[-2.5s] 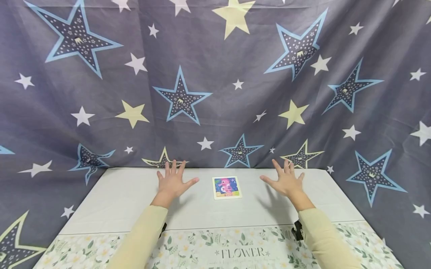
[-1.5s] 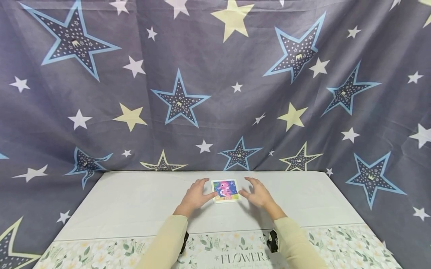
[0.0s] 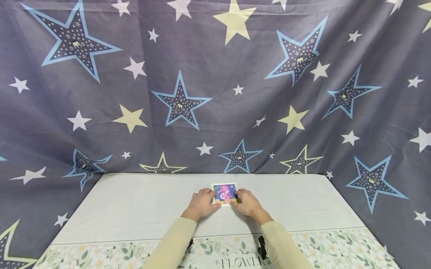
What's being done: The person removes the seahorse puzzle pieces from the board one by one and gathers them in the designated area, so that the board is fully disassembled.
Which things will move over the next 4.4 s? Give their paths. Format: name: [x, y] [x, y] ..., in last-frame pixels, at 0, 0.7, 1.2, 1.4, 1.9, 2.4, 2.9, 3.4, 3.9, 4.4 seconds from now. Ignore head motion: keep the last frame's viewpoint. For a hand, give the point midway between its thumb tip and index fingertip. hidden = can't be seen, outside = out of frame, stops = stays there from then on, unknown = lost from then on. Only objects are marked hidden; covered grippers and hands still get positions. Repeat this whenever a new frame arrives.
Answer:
seahorse puzzle board: [225, 194] [227, 204] [228, 214] [230, 218] stops
blue corner puzzle piece: [232, 188] [234, 196] [236, 206] [237, 209] stops
pink seahorse head puzzle piece: [224, 188] [226, 197] [228, 207] [229, 210] stops
left hand: [215, 198] [215, 210] [217, 220] [217, 223] [217, 226] stops
right hand: [229, 196] [231, 207] [233, 218] [234, 222] [234, 225] [234, 225] [234, 224] [238, 214] [236, 210] [234, 211]

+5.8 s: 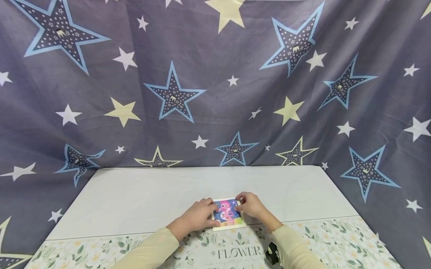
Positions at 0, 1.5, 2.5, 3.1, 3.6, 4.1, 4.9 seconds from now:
blue corner puzzle piece: [234, 203] [234, 203] [234, 202] [238, 200] [242, 200] [248, 199] [260, 195]
right hand: [231, 203] [232, 202] [233, 201] [237, 199] [242, 198] [247, 197] [259, 193]

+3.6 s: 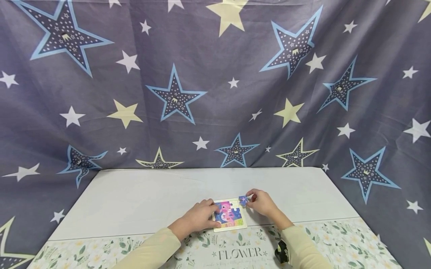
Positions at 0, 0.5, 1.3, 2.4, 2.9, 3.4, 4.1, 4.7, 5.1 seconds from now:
blue corner puzzle piece: [243, 201] [249, 200] [260, 196] [270, 195] [276, 195] [278, 196] stops
right hand: [243, 199] [248, 198] [260, 194] [270, 194] [275, 194] [278, 195] stops

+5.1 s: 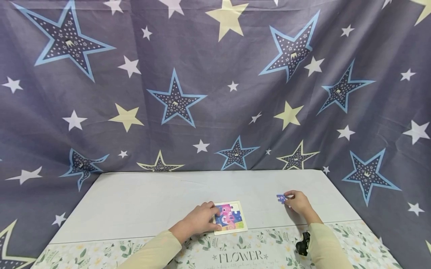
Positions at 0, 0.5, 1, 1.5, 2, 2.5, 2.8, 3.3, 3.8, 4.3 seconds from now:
right hand: [281, 198] [281, 198] [281, 198] [281, 199] [281, 199] [279, 198] [277, 198] [273, 198] [269, 198] [264, 198]

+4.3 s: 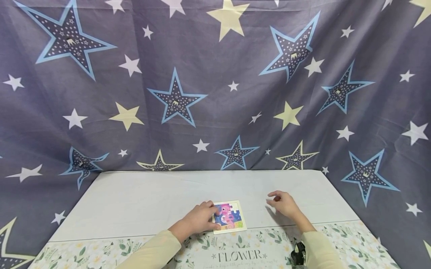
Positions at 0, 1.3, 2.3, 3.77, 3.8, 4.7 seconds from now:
right hand: [263, 198] [246, 202] [237, 205] [226, 206] stops

